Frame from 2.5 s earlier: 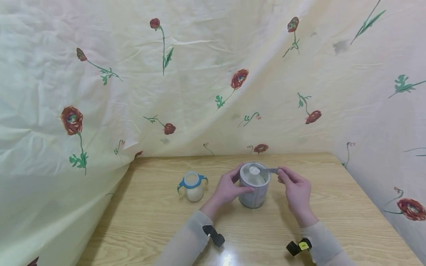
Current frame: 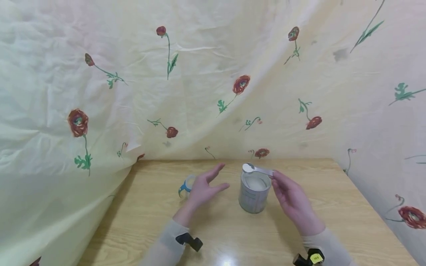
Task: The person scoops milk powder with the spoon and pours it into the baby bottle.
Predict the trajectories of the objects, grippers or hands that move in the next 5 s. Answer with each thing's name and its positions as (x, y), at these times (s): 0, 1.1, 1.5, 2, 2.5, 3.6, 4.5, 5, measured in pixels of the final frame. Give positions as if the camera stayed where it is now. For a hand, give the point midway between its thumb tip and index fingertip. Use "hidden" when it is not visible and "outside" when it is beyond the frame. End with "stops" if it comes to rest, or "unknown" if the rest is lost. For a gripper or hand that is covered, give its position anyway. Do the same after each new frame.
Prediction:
metal measuring spoon: (258, 170) (206, 172) (204, 171) (205, 171) (204, 175) (201, 180) stops
left hand: (233, 173) (195, 182) stops
right hand: (281, 173) (228, 174) (224, 172) (224, 171) (221, 174) (211, 183) stops

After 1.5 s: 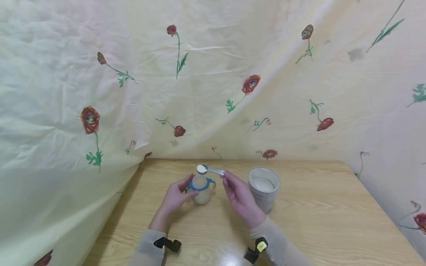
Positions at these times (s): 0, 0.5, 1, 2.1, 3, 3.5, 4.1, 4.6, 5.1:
metal measuring spoon: (212, 171) (212, 171) (211, 175) (208, 179) (209, 179) (209, 180) (210, 178) (224, 174) (234, 170)
right hand: (232, 172) (232, 172) (229, 174) (219, 183) (221, 182) (220, 183) (224, 178) (240, 175) (252, 171)

